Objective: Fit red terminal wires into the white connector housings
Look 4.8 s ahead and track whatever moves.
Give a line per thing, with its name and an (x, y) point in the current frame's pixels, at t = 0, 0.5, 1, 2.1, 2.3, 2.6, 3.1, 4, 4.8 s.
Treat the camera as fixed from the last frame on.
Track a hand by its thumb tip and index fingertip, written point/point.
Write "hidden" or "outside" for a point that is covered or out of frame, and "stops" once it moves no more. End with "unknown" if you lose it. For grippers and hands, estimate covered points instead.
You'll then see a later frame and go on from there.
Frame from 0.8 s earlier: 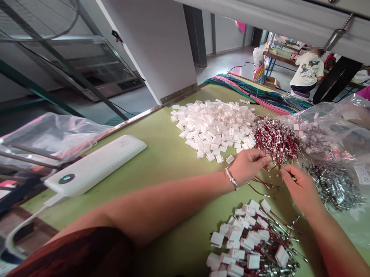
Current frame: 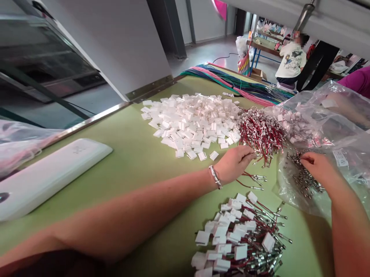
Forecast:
red terminal wire: (256, 159) (258, 160) (259, 163) (259, 173) hidden hidden hidden hidden hidden
red terminal wire: hidden hidden hidden hidden hidden (254, 155) (259, 164) (260, 172) hidden
left hand: (255, 154)/(253, 162) (255, 161)/(253, 168) (258, 164)/(255, 172) (258, 173)/(256, 178) unknown
right hand: (299, 160)/(299, 161) (291, 162)/(290, 163) (265, 171)/(264, 176) (271, 169)/(268, 171) (291, 161)/(292, 165) (287, 163)/(289, 167) (263, 169)/(257, 169) (266, 173)/(260, 176) (270, 161)/(266, 159)

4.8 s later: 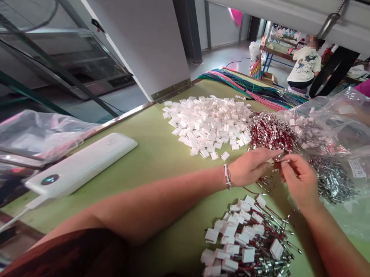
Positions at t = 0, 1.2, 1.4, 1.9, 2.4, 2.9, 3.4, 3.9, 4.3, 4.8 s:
red terminal wire: (278, 161) (268, 167) (268, 175) hidden hidden hidden hidden hidden hidden hidden
red terminal wire: hidden hidden hidden hidden hidden (267, 156) (264, 158) (268, 163) (269, 170) hidden
left hand: (269, 164)/(281, 155) (265, 166)/(265, 172) (262, 173)/(262, 177) (272, 182)/(257, 182) (268, 164)/(271, 161) (257, 155)/(267, 152) (261, 154)/(261, 161) (268, 165)/(266, 169) (266, 171)/(265, 176) (262, 156)/(261, 164)
right hand: (281, 165)/(277, 163) (273, 171)/(270, 172) (270, 178)/(272, 187) (276, 160)/(280, 163) (288, 159)/(287, 163) (276, 163)/(270, 163) (296, 171)/(298, 174) (272, 168)/(269, 169) (276, 172)/(273, 175) (300, 166)/(298, 167)

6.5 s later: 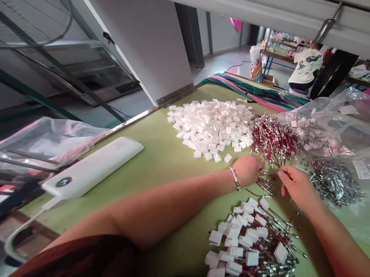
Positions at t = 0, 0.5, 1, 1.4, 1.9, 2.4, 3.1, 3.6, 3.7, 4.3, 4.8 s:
red terminal wire: (264, 171) (272, 166) (272, 170) (271, 178) hidden hidden hidden hidden hidden hidden hidden
white connector housing: hidden hidden hidden hidden hidden hidden (252, 176) (257, 190) (256, 186) (247, 221) hidden
white connector housing: hidden hidden hidden hidden hidden hidden hidden hidden hidden (208, 146) (231, 158)
red terminal wire: hidden hidden hidden hidden hidden (271, 175) (261, 182) (265, 194) (263, 189) (257, 225) hidden
left hand: (261, 170)/(260, 174) (268, 167)/(263, 173) (269, 169)/(265, 177) (266, 178)/(263, 181) (261, 164)/(260, 166) (235, 160)/(231, 157) (254, 177)/(254, 172) (255, 186)/(261, 188) (255, 184)/(259, 185) (222, 150)/(224, 149) (229, 159)/(232, 155)
right hand: (278, 172)/(276, 176) (279, 170)/(277, 172) (277, 173)/(274, 176) (274, 179)/(278, 190) (277, 172)/(271, 162) (270, 173)/(269, 177) (263, 183)/(263, 192) (259, 190)/(266, 197) (258, 187)/(265, 197) (253, 207)/(259, 221) (257, 186)/(256, 190)

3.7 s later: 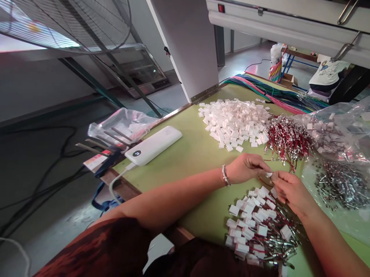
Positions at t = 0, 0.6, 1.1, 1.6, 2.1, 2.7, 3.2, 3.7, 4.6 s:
white connector housing: (268, 175) (259, 201) hidden hidden hidden hidden hidden hidden hidden
white connector housing: hidden (231, 138) (247, 151) (264, 163) (266, 175) (260, 195) hidden hidden hidden
white connector housing: hidden hidden hidden hidden hidden hidden hidden (257, 158) (263, 167)
red terminal wire: (275, 178) (267, 205) hidden hidden hidden hidden hidden hidden hidden
red terminal wire: hidden hidden (265, 173) (270, 172) (272, 180) (268, 198) hidden hidden hidden
left hand: (268, 173)/(271, 174) (242, 143)/(244, 142) (245, 152)/(248, 149) (266, 165)/(266, 161) (264, 176)/(270, 175) (244, 152)/(245, 147) (236, 153)/(237, 150) (260, 161)/(260, 157) (266, 169)/(266, 166)
right hand: (270, 176)/(276, 186) (265, 191)/(268, 203) (268, 177)/(267, 181) (271, 174)/(272, 183) (267, 180)/(271, 188) (265, 194)/(272, 207) (275, 169)/(273, 172) (274, 171)/(273, 173) (274, 172)/(275, 179)

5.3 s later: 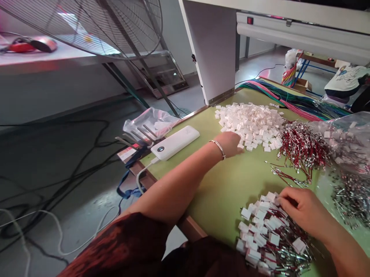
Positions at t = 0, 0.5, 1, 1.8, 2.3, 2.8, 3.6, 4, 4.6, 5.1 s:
white connector housing: hidden hidden (268, 162) (272, 168) (272, 172) (277, 178) hidden hidden hidden hidden
white connector housing: hidden hidden hidden hidden hidden hidden hidden (254, 153) (275, 167) (275, 175)
red terminal wire: hidden (280, 173) (279, 172) (280, 173) (276, 179) (280, 180) hidden hidden hidden hidden
red terminal wire: hidden hidden hidden hidden hidden hidden (287, 171) (286, 174) (285, 175) (283, 179)
left hand: (246, 156)/(240, 152) (244, 155)/(247, 147) (271, 163)/(272, 160) (275, 169)/(277, 168) (277, 172)/(274, 171) (282, 178)/(280, 178) (251, 143)/(251, 145) (256, 156)/(255, 153) (277, 169)/(277, 165) (279, 180)/(279, 174)
right hand: (281, 199)/(283, 209) (283, 177)/(282, 180) (285, 177)/(282, 179) (282, 179)/(278, 181) (283, 183)/(278, 183) (283, 182)/(282, 188) (290, 173)/(289, 175) (290, 177)/(287, 178) (289, 179)/(284, 178) (287, 182)/(285, 186)

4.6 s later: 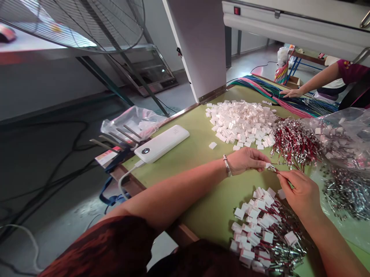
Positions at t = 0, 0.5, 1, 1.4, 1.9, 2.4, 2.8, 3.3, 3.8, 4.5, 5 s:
white connector housing: (268, 165) (268, 173) (273, 183) (271, 178) hidden hidden hidden hidden hidden hidden hidden
white connector housing: hidden hidden hidden hidden hidden (251, 154) (265, 166) (265, 172) (267, 178) hidden hidden
white connector housing: (212, 145) (212, 145) (212, 145) (212, 145) (212, 145) (212, 145) (212, 145) (212, 145) (212, 145) (240, 155) (263, 163)
red terminal wire: (277, 172) (276, 176) (277, 184) (278, 182) hidden hidden hidden hidden hidden hidden hidden
red terminal wire: hidden hidden hidden hidden (279, 171) (281, 171) (276, 174) (274, 175) (274, 180) hidden hidden
left hand: (270, 167)/(269, 163) (272, 178)/(272, 172) (272, 184)/(276, 183) (272, 184)/(283, 175) (236, 149)/(236, 146) (249, 156)/(253, 153) (267, 169)/(269, 164) (268, 177)/(268, 171) (269, 182)/(269, 179) (222, 147)/(225, 145) (265, 161)/(265, 159)
right hand: (282, 176)/(277, 175) (280, 179)/(278, 184) (278, 186)/(276, 193) (280, 185)/(275, 187) (280, 178)/(278, 177) (284, 173)/(284, 175) (279, 178)/(277, 180) (280, 179)/(277, 181) (275, 183)/(272, 187) (282, 172)/(280, 174) (280, 176)/(278, 177)

